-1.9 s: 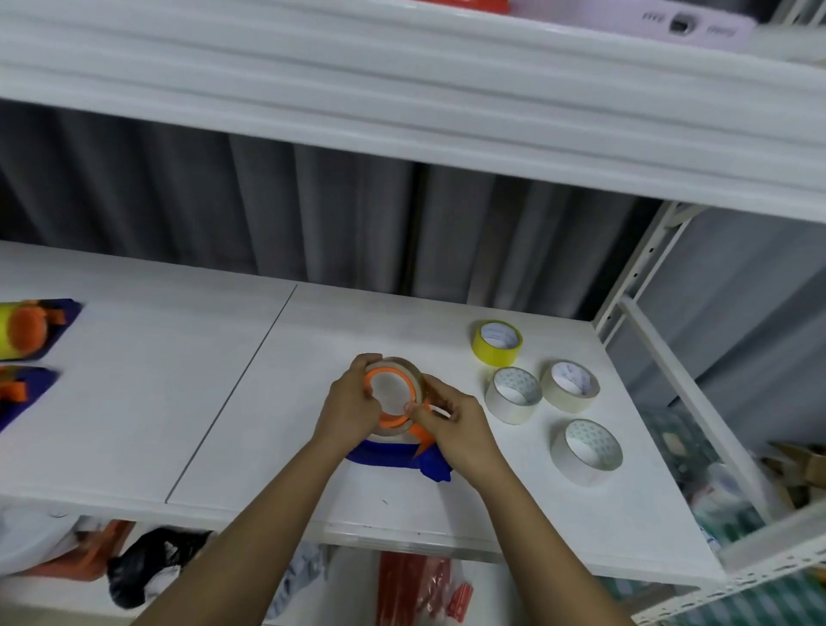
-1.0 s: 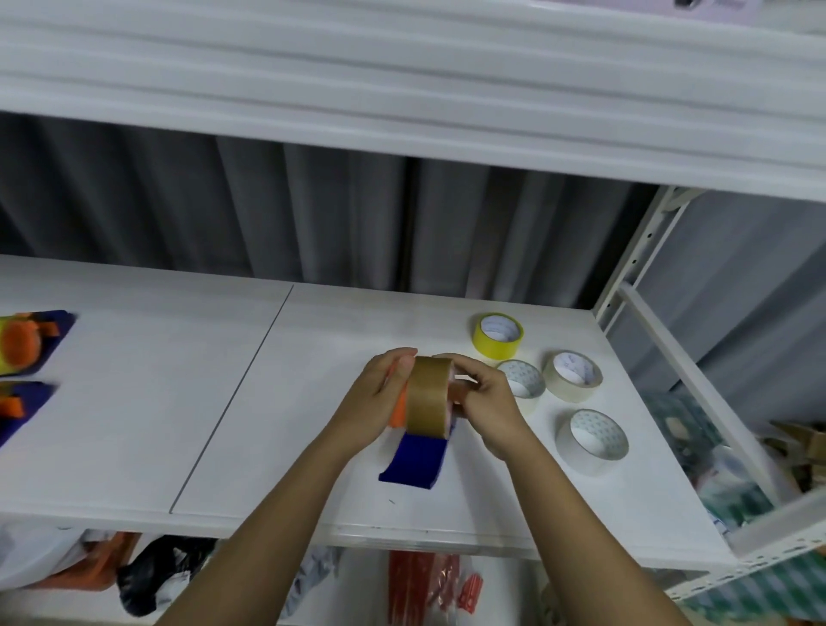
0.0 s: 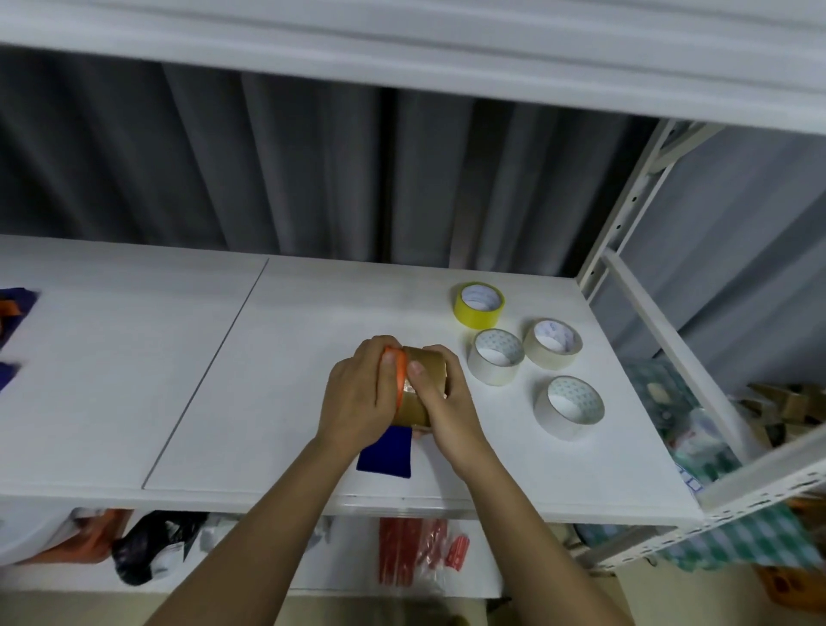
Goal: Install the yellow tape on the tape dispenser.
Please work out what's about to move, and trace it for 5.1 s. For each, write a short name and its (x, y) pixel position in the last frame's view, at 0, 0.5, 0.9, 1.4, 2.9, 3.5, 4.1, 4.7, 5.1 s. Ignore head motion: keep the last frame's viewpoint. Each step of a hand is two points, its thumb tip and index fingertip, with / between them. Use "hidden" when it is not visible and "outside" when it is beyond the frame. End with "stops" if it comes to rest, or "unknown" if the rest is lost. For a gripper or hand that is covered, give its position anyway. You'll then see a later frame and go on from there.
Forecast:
blue and orange tape dispenser: (391, 432) (397, 423) (365, 373) (366, 364) (298, 397) (211, 398) (212, 399) (222, 401) (235, 409)
brown tape roll: (423, 385) (432, 393) (468, 406) (451, 389) stops
yellow tape roll: (479, 305) (479, 305) (479, 305) (476, 305) (352, 388) (294, 362) (250, 363) (258, 373) (273, 374)
left hand: (389, 351)/(399, 343) (389, 349)/(401, 359) (352, 321)/(357, 319) (347, 305)/(357, 306) (260, 339)/(276, 336) (172, 331)/(200, 338) (172, 332)/(198, 331) (176, 331)/(205, 325) (196, 349)/(222, 334)
right hand: (410, 363)/(414, 348) (414, 398)/(436, 349) (448, 427)/(467, 358) (461, 333)/(464, 316) (343, 415)/(350, 346) (286, 346)/(307, 336) (251, 335)/(258, 336) (270, 337)/(261, 350) (282, 331)/(272, 338)

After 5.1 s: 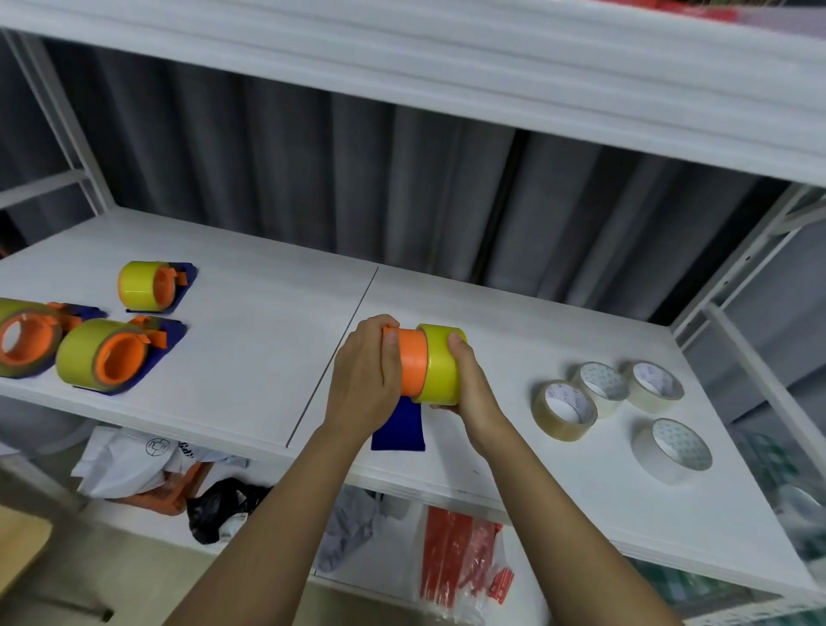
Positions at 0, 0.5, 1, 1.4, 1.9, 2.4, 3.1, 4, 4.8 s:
blue and orange tape dispenser: (407, 390) (409, 401) (408, 405) (410, 408) (426, 399) (449, 394) (446, 404) (436, 412) (438, 423)
yellow tape roll: (440, 365) (436, 374) (435, 379) (435, 360) (455, 363) (447, 357) (445, 362) (450, 374) (453, 387)
left hand: (391, 334)/(397, 326) (396, 340)/(403, 332) (404, 349)/(406, 339) (404, 321)/(415, 327) (436, 328)/(440, 325) (419, 302)/(446, 319) (413, 300)/(438, 330) (428, 380)/(439, 358) (448, 386)/(449, 361)
right hand: (447, 331)/(428, 336) (447, 337)/(435, 345) (443, 335)/(422, 367) (441, 339)/(435, 325) (451, 339)/(476, 353) (476, 327)/(457, 334) (455, 333)/(454, 347) (436, 394)/(458, 350) (467, 369)/(473, 358)

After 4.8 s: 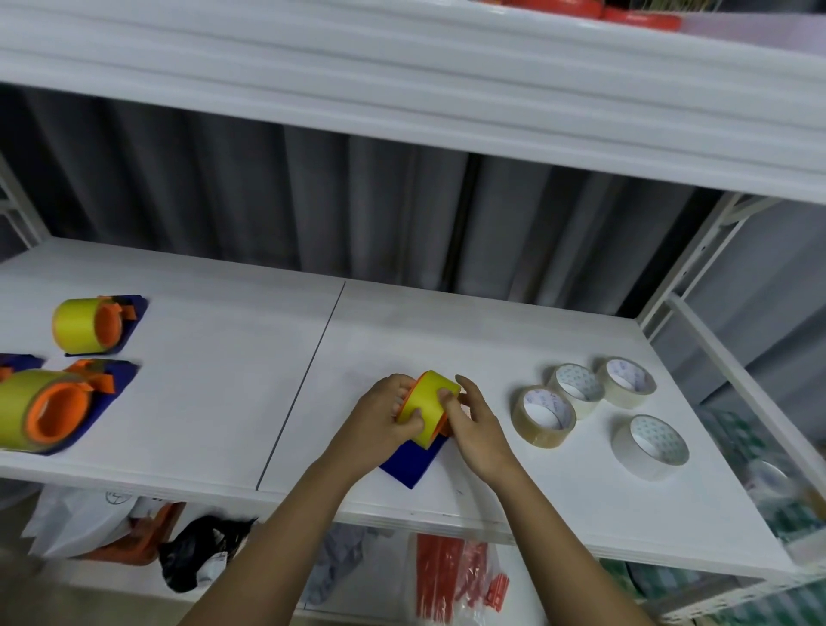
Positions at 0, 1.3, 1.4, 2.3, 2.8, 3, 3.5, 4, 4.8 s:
blue and orange tape dispenser: (416, 448) (410, 454) (410, 454) (409, 455) (407, 455) (408, 458) (410, 458) (409, 462) (408, 466)
yellow tape roll: (429, 408) (423, 415) (422, 416) (419, 418) (415, 421) (417, 425) (417, 426) (417, 429) (413, 434)
left hand: (424, 409)/(422, 382) (416, 398)/(417, 392) (416, 399)/(417, 397) (417, 386)/(404, 408) (415, 384)/(400, 410) (416, 387)/(400, 414) (416, 384)/(400, 414) (415, 384)/(403, 413) (407, 381)/(405, 412)
right hand: (441, 388)/(447, 374) (428, 417)/(432, 399) (428, 414)/(433, 400) (429, 417)/(444, 418) (430, 413)/(435, 409) (439, 398)/(441, 398) (452, 418)/(440, 403) (430, 396)/(438, 400) (431, 396)/(435, 402)

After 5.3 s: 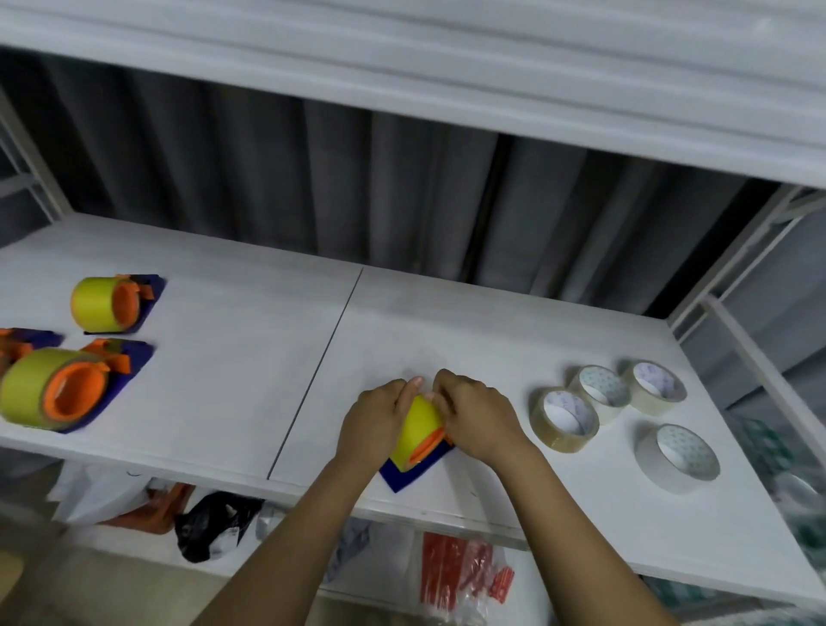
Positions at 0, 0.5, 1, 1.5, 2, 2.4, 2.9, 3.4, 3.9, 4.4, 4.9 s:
blue and orange tape dispenser: (418, 459) (421, 457) (427, 448) (425, 438) (445, 410) (443, 401) (449, 404) (457, 408) (450, 405) (456, 390) (449, 385)
yellow tape roll: (418, 432) (417, 434) (424, 422) (421, 413) (425, 412) (423, 405) (425, 411) (432, 414) (422, 406) (428, 392) (419, 391)
left hand: (417, 377)/(416, 409) (414, 377)/(400, 415) (447, 403)/(419, 410) (440, 391)/(412, 412) (442, 399)/(415, 414) (434, 389)/(414, 405) (425, 399)/(408, 410) (445, 402)/(417, 416) (434, 379)/(411, 398) (436, 372)/(412, 390) (420, 371)/(405, 385)
right hand: (429, 389)/(442, 401) (440, 390)/(443, 405) (458, 397)/(454, 411) (464, 392)/(458, 401) (470, 385)/(465, 399) (471, 380)/(467, 392) (483, 374)/(481, 392) (498, 382)/(495, 402) (496, 372)/(492, 392) (497, 359)/(491, 371) (507, 344)/(503, 353)

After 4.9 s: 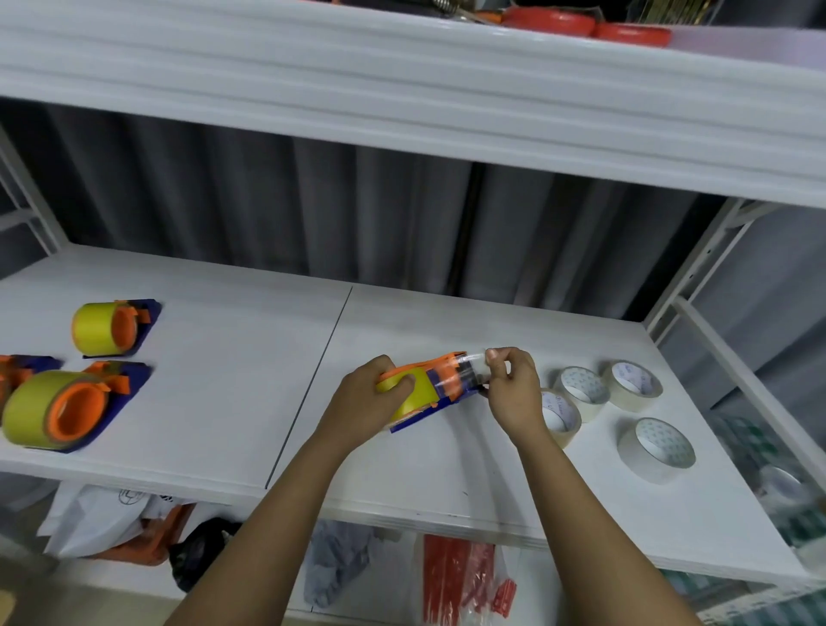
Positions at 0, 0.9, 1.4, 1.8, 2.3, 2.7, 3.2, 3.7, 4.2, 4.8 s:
blue and orange tape dispenser: (435, 386) (431, 378) (426, 381) (430, 379) (428, 376) (428, 381) (429, 385) (427, 370) (417, 365) (406, 347)
yellow tape roll: (408, 394) (401, 385) (399, 390) (397, 381) (396, 376) (398, 380) (399, 385) (399, 374) (389, 368) (380, 354)
left hand: (408, 374)/(394, 388) (407, 363)/(391, 376) (398, 371)/(386, 377) (412, 356)/(386, 374) (415, 352)/(384, 364) (420, 357)/(386, 361) (416, 354)/(386, 366) (433, 374)/(393, 364) (421, 363)/(382, 357) (410, 349)/(363, 341)
right hand: (488, 347)/(485, 355) (481, 348)/(481, 364) (474, 348)/(471, 362) (476, 348)/(471, 367) (475, 353)/(473, 367) (474, 367)/(474, 377) (476, 337)/(475, 364) (473, 326)/(472, 348) (456, 315)/(456, 338) (453, 306)/(449, 319)

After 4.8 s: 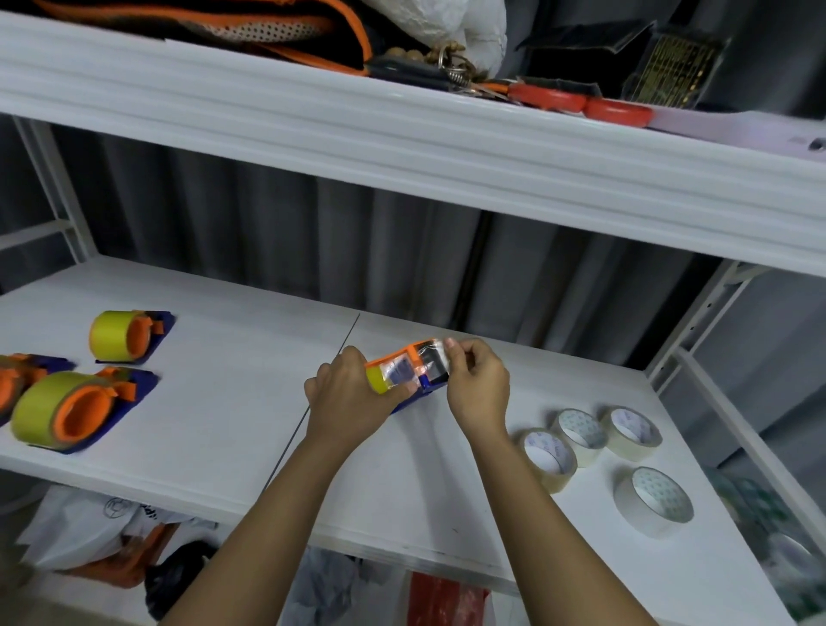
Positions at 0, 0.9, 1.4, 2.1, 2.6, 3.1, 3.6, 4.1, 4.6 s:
blue and orange tape dispenser: (405, 374) (415, 391) (401, 417) (395, 431) (393, 431) (390, 432) (395, 434) (395, 434) (385, 432)
yellow tape roll: (379, 379) (387, 406) (388, 432) (383, 461) (382, 464) (380, 467) (385, 465) (386, 464) (375, 470)
left hand: (409, 377)/(365, 366) (394, 390)/(384, 394) (427, 444)/(404, 384) (423, 438)/(408, 396) (421, 440)/(402, 397) (418, 439)/(398, 396) (423, 444)/(403, 402) (423, 446)/(406, 404) (413, 438)/(391, 397)
right hand: (453, 338)/(449, 350) (483, 343)/(474, 358) (445, 366)/(439, 381) (425, 395)/(419, 419) (420, 424)/(410, 425) (411, 391)/(404, 394) (413, 399)/(410, 393) (411, 406)/(406, 402) (411, 408)/(398, 421)

